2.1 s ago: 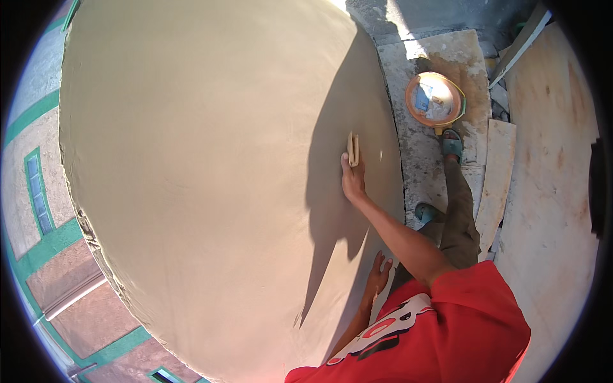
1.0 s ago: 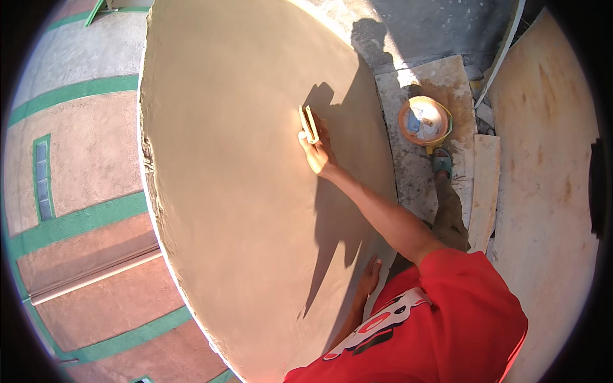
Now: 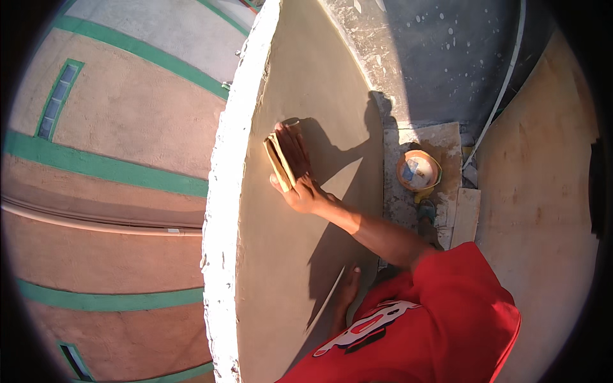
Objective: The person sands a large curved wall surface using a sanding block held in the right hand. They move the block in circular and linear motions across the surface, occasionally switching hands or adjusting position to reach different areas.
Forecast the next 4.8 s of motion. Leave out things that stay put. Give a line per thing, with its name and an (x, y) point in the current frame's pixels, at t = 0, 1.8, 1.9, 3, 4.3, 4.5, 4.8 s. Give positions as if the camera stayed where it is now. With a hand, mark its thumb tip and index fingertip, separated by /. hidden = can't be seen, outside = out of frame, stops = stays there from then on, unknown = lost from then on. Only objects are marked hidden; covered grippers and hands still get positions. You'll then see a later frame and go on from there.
folded brown paper sanding pad: (284, 158) (341, 71) (348, 60) (330, 107) (306, 267) (338, 166) (319, 201)
left hand: (358, 270)/(355, 265) (376, 238)/(368, 244) (377, 234)/(368, 241) (361, 294)/(354, 295) (355, 323)/(353, 316) (355, 315)/(354, 308) (355, 316)/(354, 308)
right hand: (273, 182)/(272, 149) (328, 69)/(334, 62) (337, 55)/(341, 55) (324, 121)/(328, 113) (295, 264)/(303, 235) (313, 191)/(322, 172) (294, 219)/(300, 194)

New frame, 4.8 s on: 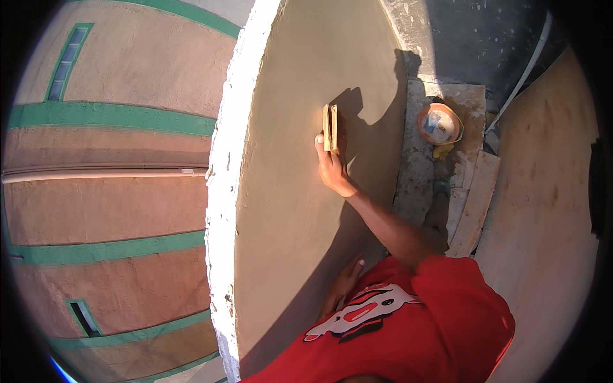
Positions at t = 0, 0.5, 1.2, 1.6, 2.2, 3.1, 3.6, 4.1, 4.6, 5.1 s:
folded brown paper sanding pad: (330, 127) (269, 182) (366, 111) (394, 163) (367, 151) (391, 182) (398, 169) (393, 154) (392, 162) (398, 156)
left hand: (361, 261)/(361, 255) (362, 267)/(362, 260) (368, 266)/(367, 263) (383, 252)/(379, 250) (404, 230)/(392, 228) (409, 237)/(400, 235) (403, 252)/(397, 249) (409, 234)/(398, 230) (410, 221)/(399, 216) (407, 211)/(399, 205)
right hand: (304, 144)/(311, 121) (271, 198)/(270, 164) (358, 118)/(365, 111) (387, 162)/(389, 160) (360, 151)/(368, 142) (389, 174)/(389, 179) (395, 163)/(395, 168) (392, 153)/(393, 157) (392, 155)/(394, 157) (396, 150)/(396, 154)

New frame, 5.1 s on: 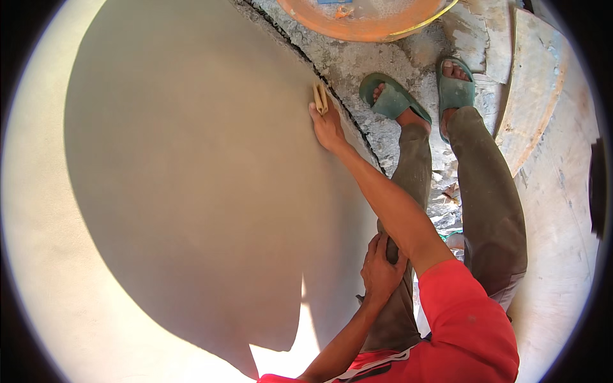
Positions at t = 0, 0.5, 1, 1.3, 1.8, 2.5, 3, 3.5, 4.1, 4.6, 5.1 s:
folded brown paper sanding pad: (321, 98) (282, 59) (260, 79) (263, 48) (211, 154) (258, 58) (226, 73) (173, 262) (120, 233) (179, 304) (213, 302)
left hand: (404, 249)/(386, 232) (398, 248)/(382, 231) (397, 245)/(382, 229) (398, 248)/(382, 231) (400, 247)/(382, 231) (400, 243)/(381, 227) (401, 239)/(381, 224) (399, 232)/(378, 216) (406, 237)/(395, 223) (406, 232)/(390, 217) (408, 226)/(391, 213)
right hand: (307, 97)/(312, 86) (280, 73)/(288, 58) (258, 94)/(268, 67) (256, 75)/(264, 55) (216, 161)/(217, 111) (234, 76)/(248, 59) (204, 106)/(220, 69) (185, 270)/(150, 233) (154, 269)/(112, 233) (188, 309)/(152, 283) (201, 306)/(174, 271)

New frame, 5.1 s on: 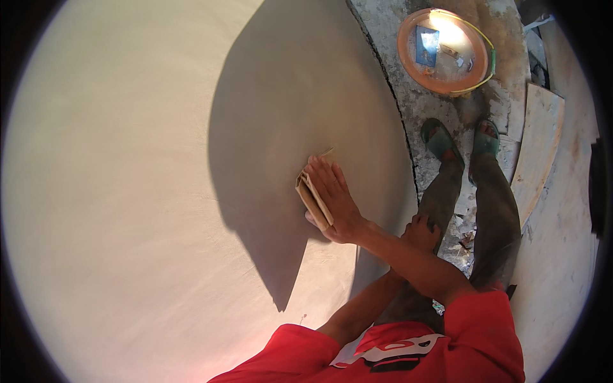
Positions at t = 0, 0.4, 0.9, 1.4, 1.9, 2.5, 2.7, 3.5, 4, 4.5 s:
folded brown paper sanding pad: (316, 193) (316, 206) (397, 160) (410, 160) (393, 124) (372, 193) (442, 188) (431, 255) (387, 310) (400, 301)
left hand: (436, 226)/(425, 216) (436, 227)/(425, 216) (435, 247)/(422, 232) (433, 251)/(420, 238) (430, 251)/(418, 238) (446, 241)/(434, 229) (447, 242)/(436, 227) (425, 279)/(427, 275) (379, 323)/(397, 296) (391, 313)/(396, 295)
right hand: (300, 197)/(303, 157) (304, 218)/(311, 176) (388, 159)/(396, 156) (399, 152)/(402, 153) (387, 130)/(395, 129) (366, 198)/(378, 175) (433, 199)/(436, 189) (444, 259)/(439, 243) (400, 318)/(402, 306) (425, 296)/(430, 275)

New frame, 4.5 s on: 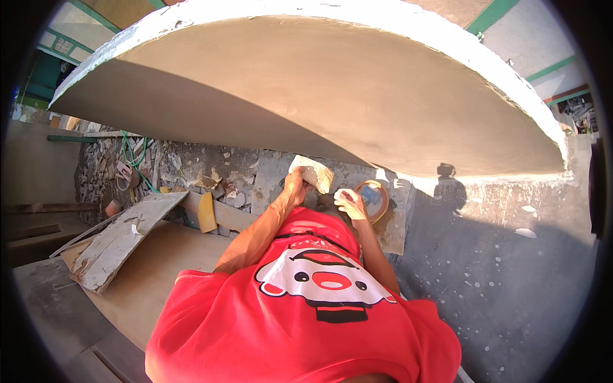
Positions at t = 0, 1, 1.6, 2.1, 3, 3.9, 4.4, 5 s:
folded brown paper sanding pad: (312, 173) (264, 162) (279, 95) (244, 90) (251, 68) (187, 98) (172, 66) (127, 93)
left hand: (301, 167)/(308, 167) (257, 156)/(261, 157) (309, 90)/(274, 80) (266, 71)/(232, 75) (269, 55)/(227, 60) (192, 81)/(185, 87) (178, 56)/(161, 69) (127, 74)/(124, 82)
right hand: (339, 194)/(338, 192) (314, 128)/(316, 118) (341, 154)/(345, 149) (373, 157)/(373, 153) (388, 162)/(388, 162) (376, 161)/(376, 159) (308, 48)/(308, 14) outside

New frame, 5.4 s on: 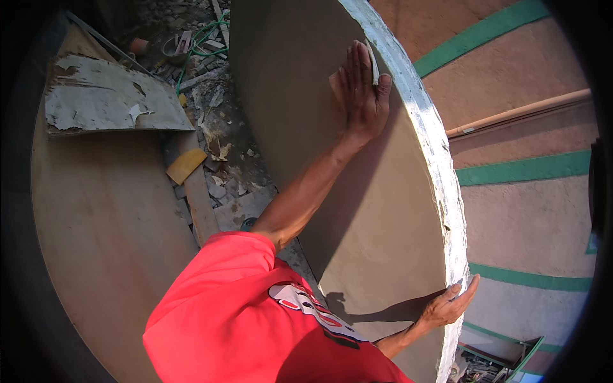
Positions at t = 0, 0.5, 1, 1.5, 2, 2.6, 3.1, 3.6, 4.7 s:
folded brown paper sanding pad: (356, 77) (348, 99) (350, 64) (351, 131) (355, 89) (372, 122) (392, 178) (315, 114) (296, 83)
left hand: (387, 90)/(358, 59) (375, 101)/(351, 69) (388, 79)/(359, 50) (373, 120)/(350, 92) (401, 114)/(375, 75) (409, 142)/(384, 102) (421, 193)/(411, 149) (339, 114)/(321, 98) (311, 77)/(297, 71)

